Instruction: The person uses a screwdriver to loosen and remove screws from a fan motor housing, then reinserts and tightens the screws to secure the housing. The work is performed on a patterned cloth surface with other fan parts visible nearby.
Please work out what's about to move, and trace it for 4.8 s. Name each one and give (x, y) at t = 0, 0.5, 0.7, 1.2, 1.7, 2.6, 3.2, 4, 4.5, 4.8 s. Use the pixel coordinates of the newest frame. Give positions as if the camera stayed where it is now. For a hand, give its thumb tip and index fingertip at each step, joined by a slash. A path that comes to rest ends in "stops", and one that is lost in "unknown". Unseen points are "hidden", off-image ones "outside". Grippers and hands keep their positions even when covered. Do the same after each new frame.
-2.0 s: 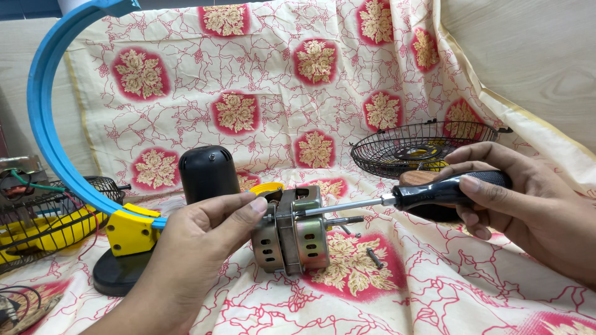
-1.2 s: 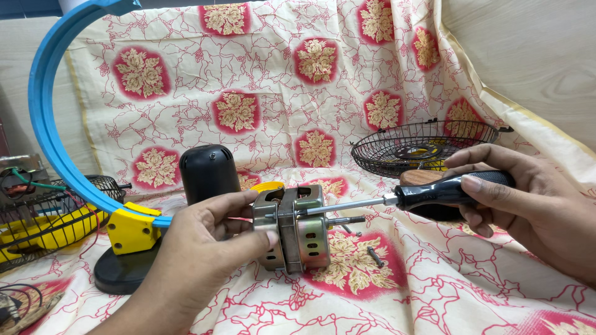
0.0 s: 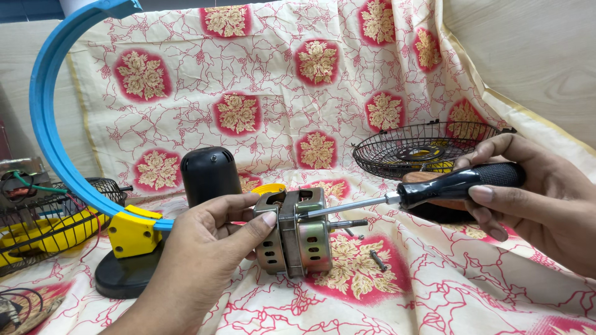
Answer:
black-handled screwdriver: (419, 193) (421, 195) (419, 198) (420, 198) (422, 195) (422, 199) (420, 195) (423, 199) (427, 199) (412, 167)
left hand: (273, 216)/(265, 197) (268, 217)/(261, 202) (263, 218)/(259, 207) (265, 216)/(260, 206) (272, 218)/(266, 203) (273, 218)/(267, 203) (276, 220)/(269, 204) (274, 223)/(274, 210) (275, 220)/(269, 209) (280, 204)/(263, 190)
right hand: (483, 190)/(473, 167) (476, 192)/(470, 172) (480, 187)/(469, 179) (475, 190)/(465, 177) (482, 196)/(466, 172) (474, 199)/(461, 175) (466, 173)/(444, 181) (463, 188)/(456, 184) (479, 179)/(465, 187) (442, 162)/(440, 164)

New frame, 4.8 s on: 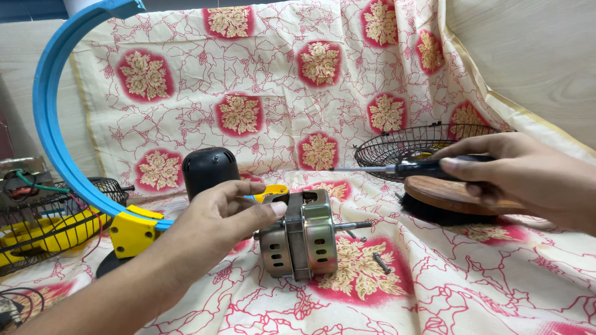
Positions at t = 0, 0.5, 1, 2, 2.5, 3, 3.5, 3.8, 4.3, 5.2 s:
black-handled screwdriver: (414, 168) (351, 198) (351, 207) stops
long metal screw: (382, 263) (382, 263) (351, 230) (298, 175) (276, 178) (271, 183) (274, 184) (274, 183) (276, 183) (279, 179)
left hand: (282, 205)/(265, 191) (300, 220)/(308, 207) (304, 250)/(281, 189) (268, 174)/(285, 176) (273, 182)/(278, 188) (262, 168)/(273, 202) (263, 173)/(278, 188) (268, 174)/(281, 184) (271, 173)/(282, 182) (276, 180)/(271, 197)
right hand: (445, 164)/(442, 165) (361, 210)/(362, 191) (370, 263)/(371, 248) (310, 160)/(303, 162) (289, 179)/(283, 178) stops

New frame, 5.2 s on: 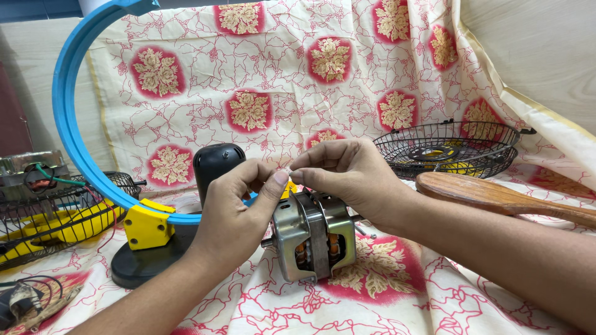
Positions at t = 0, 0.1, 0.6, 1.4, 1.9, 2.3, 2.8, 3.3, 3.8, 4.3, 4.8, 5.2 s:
long metal screw: (289, 173) (287, 174) (287, 175) (291, 174) (286, 176) (282, 169) (290, 170) (316, 184) (322, 196) hidden hidden hidden
left hand: (285, 175)/(279, 191) (281, 170)/(288, 180) (279, 167)/(287, 176) (286, 180)/(282, 184) (274, 165)/(275, 203) (266, 155)/(278, 186) (284, 180)/(290, 178) (277, 229)/(273, 227) (299, 227)/(300, 220) (306, 226)/(288, 205) (300, 229)/(308, 191) (297, 223)/(318, 192)
right hand: (300, 177)/(293, 175) (299, 178)/(292, 175) (301, 178)/(294, 174) (302, 176)/(294, 174) (302, 179)/(294, 175) (302, 175)/(295, 170) (303, 176)/(296, 172) (335, 182)/(324, 179) (340, 212)/(327, 209) (345, 219)/(332, 216) stops

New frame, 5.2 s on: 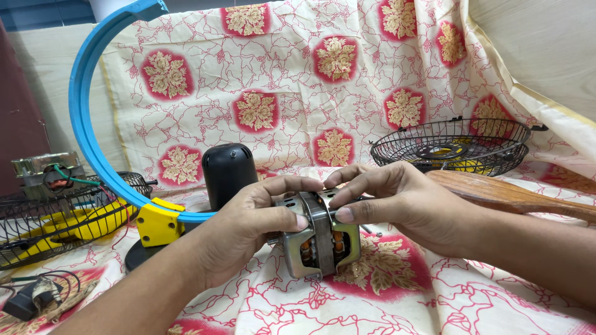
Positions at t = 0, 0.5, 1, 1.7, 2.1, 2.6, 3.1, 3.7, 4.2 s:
right hand: (349, 218)/(336, 212) (350, 211)/(335, 211) (351, 213)/(346, 212) (349, 210)/(345, 204) (342, 205)/(336, 202) (329, 183)/(323, 196) (339, 194)/(327, 195) (339, 192)/(327, 194) (343, 194)/(330, 192)

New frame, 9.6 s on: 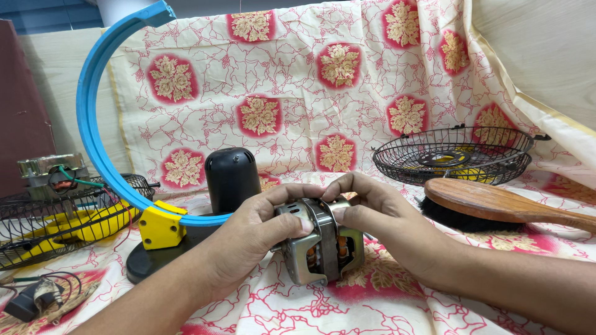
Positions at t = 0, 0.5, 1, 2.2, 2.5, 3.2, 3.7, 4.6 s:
left hand: (306, 222)/(324, 199) (306, 220)/(323, 197) (305, 222)/(323, 198) (307, 224)/(321, 194) (306, 224)/(318, 196) (305, 223)/(309, 205) (311, 247)/(315, 217) (309, 293)/(307, 187)
right hand: (342, 213)/(328, 204) (338, 203)/(328, 205) (341, 212)/(329, 204) (344, 215)/(326, 202) (334, 211)/(323, 200) (346, 206)/(327, 200) (345, 232)/(332, 198) (356, 288)/(327, 193)

